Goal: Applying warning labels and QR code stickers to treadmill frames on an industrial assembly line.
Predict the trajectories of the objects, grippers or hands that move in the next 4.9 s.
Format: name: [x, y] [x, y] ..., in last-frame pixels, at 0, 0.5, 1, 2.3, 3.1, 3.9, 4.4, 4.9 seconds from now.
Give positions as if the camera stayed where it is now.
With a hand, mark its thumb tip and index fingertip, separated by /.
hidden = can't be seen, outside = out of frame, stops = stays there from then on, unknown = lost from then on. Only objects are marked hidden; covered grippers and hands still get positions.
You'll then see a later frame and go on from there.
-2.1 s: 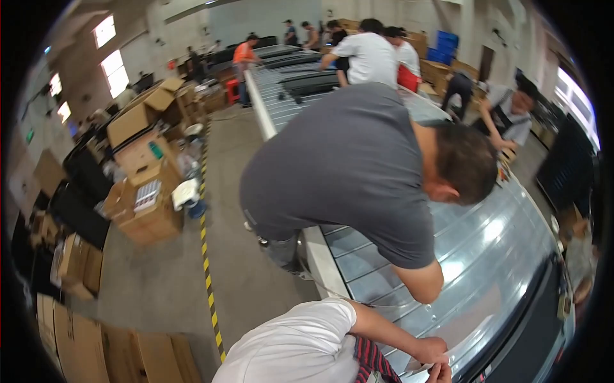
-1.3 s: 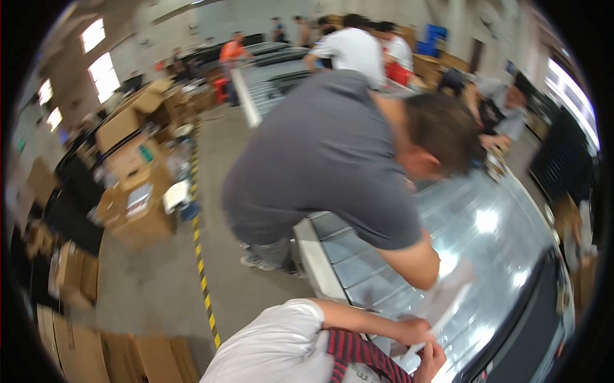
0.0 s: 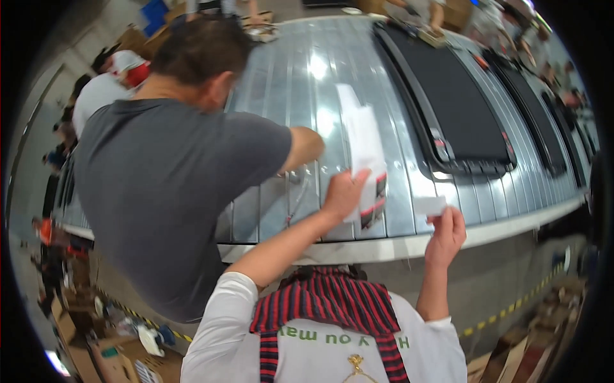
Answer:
white sticker backing sheets: [365, 153] [379, 194] [410, 192] [251, 211] [204, 211] [180, 179] [192, 178] [211, 202]
red and black warning label: [430, 205] [358, 237] hidden hidden [211, 168] [222, 151] [231, 140] [212, 154]
left hand: [369, 175]/[365, 179] [375, 217]/[374, 222] [396, 215]/[392, 216] [239, 236]/[242, 229] [188, 233]/[188, 224] [165, 198]/[170, 192] [183, 187]/[187, 184] [201, 209]/[205, 209]
right hand: [442, 210]/[437, 210] [364, 259]/[366, 246] [396, 235]/[394, 230] [266, 225]/[262, 210] [221, 211]/[216, 181] [198, 202]/[204, 182] [225, 174]/[230, 149] [217, 195]/[215, 163]

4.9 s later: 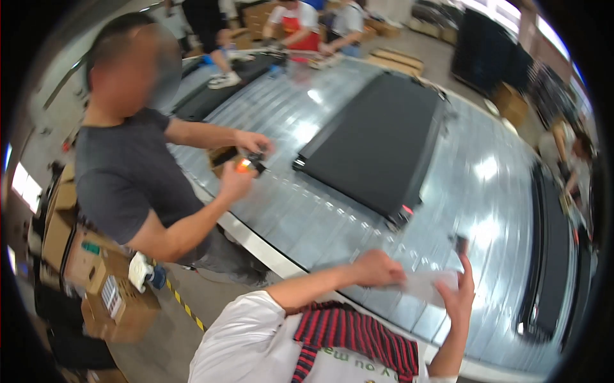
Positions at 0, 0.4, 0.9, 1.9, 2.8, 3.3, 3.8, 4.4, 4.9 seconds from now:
white sticker backing sheets: [424, 285] [413, 281] [378, 269] [379, 234] [385, 229] stops
red and black warning label: [461, 244] [449, 241] [416, 209] [416, 205] [411, 199] stops
left hand: [400, 281]/[396, 278] [395, 274]/[387, 268] [366, 261]/[365, 258] [377, 225]/[381, 223] [386, 213]/[389, 214] stops
right hand: [439, 285]/[460, 255] [435, 275]/[452, 245] [413, 232]/[417, 220] [419, 211]/[418, 213] [414, 204]/[414, 207] stops

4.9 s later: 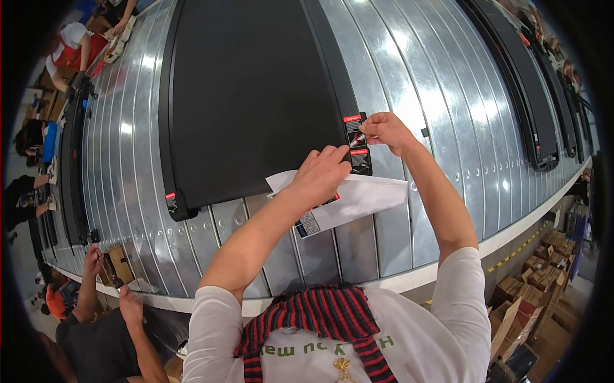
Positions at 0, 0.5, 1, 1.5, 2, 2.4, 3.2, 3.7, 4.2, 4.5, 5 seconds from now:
white sticker backing sheets: [342, 199] [343, 200] [345, 199] [354, 213] [278, 297] [224, 316] [229, 314] [226, 323] [125, 278] [142, 287] [122, 304]
red and black warning label: [355, 131] [354, 131] [358, 130] [370, 151] [378, 132] stops
left hand: [333, 175]/[337, 173] [336, 177]/[341, 175] [339, 175]/[344, 171] [348, 193]/[351, 185] [254, 305]/[255, 296] [208, 317]/[208, 311] [212, 309]/[213, 304] [201, 313]/[206, 307] [123, 293]/[127, 280] [138, 302]/[140, 291] [147, 327]/[142, 314]
right hand: [361, 126]/[364, 130] [361, 128]/[364, 132] [363, 127]/[365, 130] [363, 122]/[379, 119] [396, 136]/[408, 118] [396, 167]/[382, 165] [353, 223]/[336, 227] [91, 319]/[73, 301] [141, 281]/[147, 274] [174, 297]/[168, 282] [142, 300]/[144, 294]

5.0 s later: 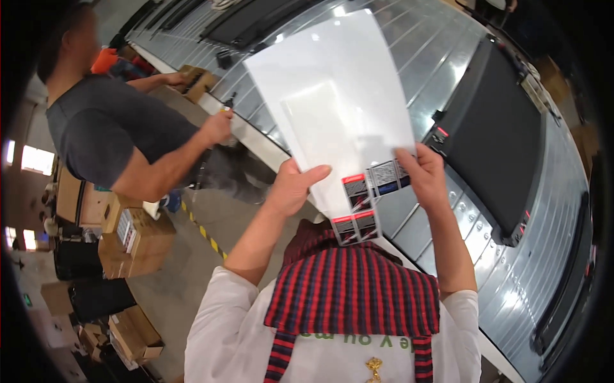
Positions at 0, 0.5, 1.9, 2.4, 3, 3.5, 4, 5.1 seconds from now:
white sticker backing sheets: [338, 120] [389, 92] [398, 116] [471, 181] [488, 180] [477, 172] [396, 199] [435, 175]
QR code sticker: hidden hidden hidden hidden [495, 212] [473, 187] [514, 173] [474, 136]
left hand: [326, 169]/[328, 152] [350, 147]/[367, 134] [371, 135]/[380, 135] [442, 202]/[444, 199] [465, 190]/[464, 190] [437, 185]/[440, 179] [381, 170]/[378, 170] [432, 158]/[435, 160]
right hand: [399, 152]/[392, 149] [456, 157]/[452, 148] [393, 148]/[395, 138] [459, 227]/[463, 220] [456, 209]/[463, 207] [453, 190]/[455, 184] [498, 190]/[496, 192] [466, 158]/[467, 162]

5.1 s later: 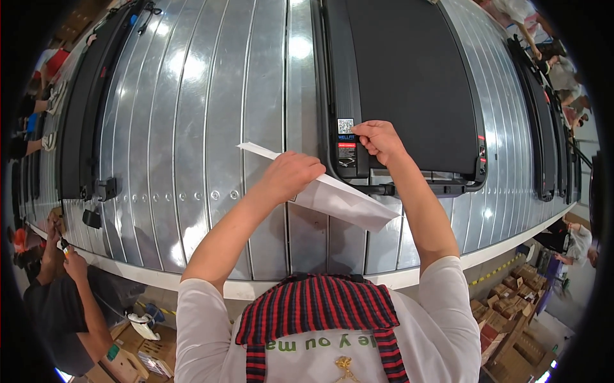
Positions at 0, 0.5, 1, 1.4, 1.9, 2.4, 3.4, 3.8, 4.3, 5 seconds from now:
white sticker backing sheets: [326, 193] [332, 194] [341, 196] [333, 194] [278, 298] [185, 328] [157, 247] [151, 238] [117, 232] [78, 206]
QR code sticker: [345, 130] [346, 130] [347, 127] [345, 130] [344, 134] [344, 143] stops
left hand: [310, 175]/[316, 174] [315, 169]/[320, 167] [327, 156]/[329, 154] [329, 164]/[327, 164] [255, 305]/[260, 298] [179, 334]/[175, 328] [124, 293]/[127, 287] [120, 275]/[123, 269] [115, 256]/[122, 248] [73, 220]/[82, 210]
right hand: [354, 129]/[358, 133] [355, 130]/[358, 134] [355, 127]/[355, 131] [352, 133]/[349, 120] [346, 137]/[346, 133] [208, 258]/[208, 249] [184, 252]/[176, 242] [180, 247]/[182, 246] [203, 234]/[206, 247] [195, 235]/[202, 247]

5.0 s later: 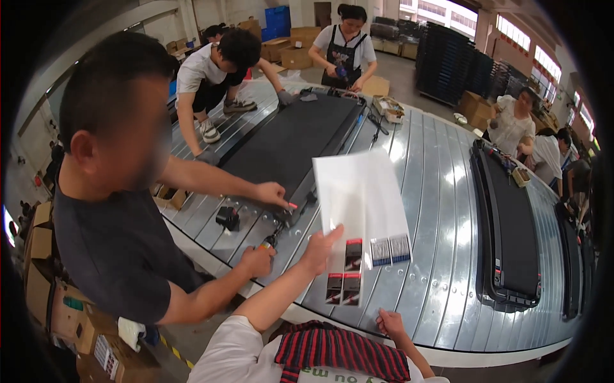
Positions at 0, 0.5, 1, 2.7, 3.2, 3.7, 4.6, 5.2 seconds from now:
white sticker backing sheets: [361, 218] [375, 291] [349, 245] [383, 295] [431, 254] [453, 275] [454, 303] [443, 268]
left hand: [339, 222]/[344, 224] [355, 299]/[352, 297] [335, 263]/[334, 260] [356, 323]/[357, 321] [415, 275]/[412, 275] [430, 293]/[426, 293] [446, 308]/[441, 310] [440, 294]/[436, 296]
right hand: [381, 310]/[379, 321] [384, 311]/[377, 311] [376, 285]/[371, 283] [372, 340]/[374, 345] [424, 297]/[420, 303] [433, 302]/[435, 301] [470, 277]/[476, 269] [438, 304]/[437, 304]

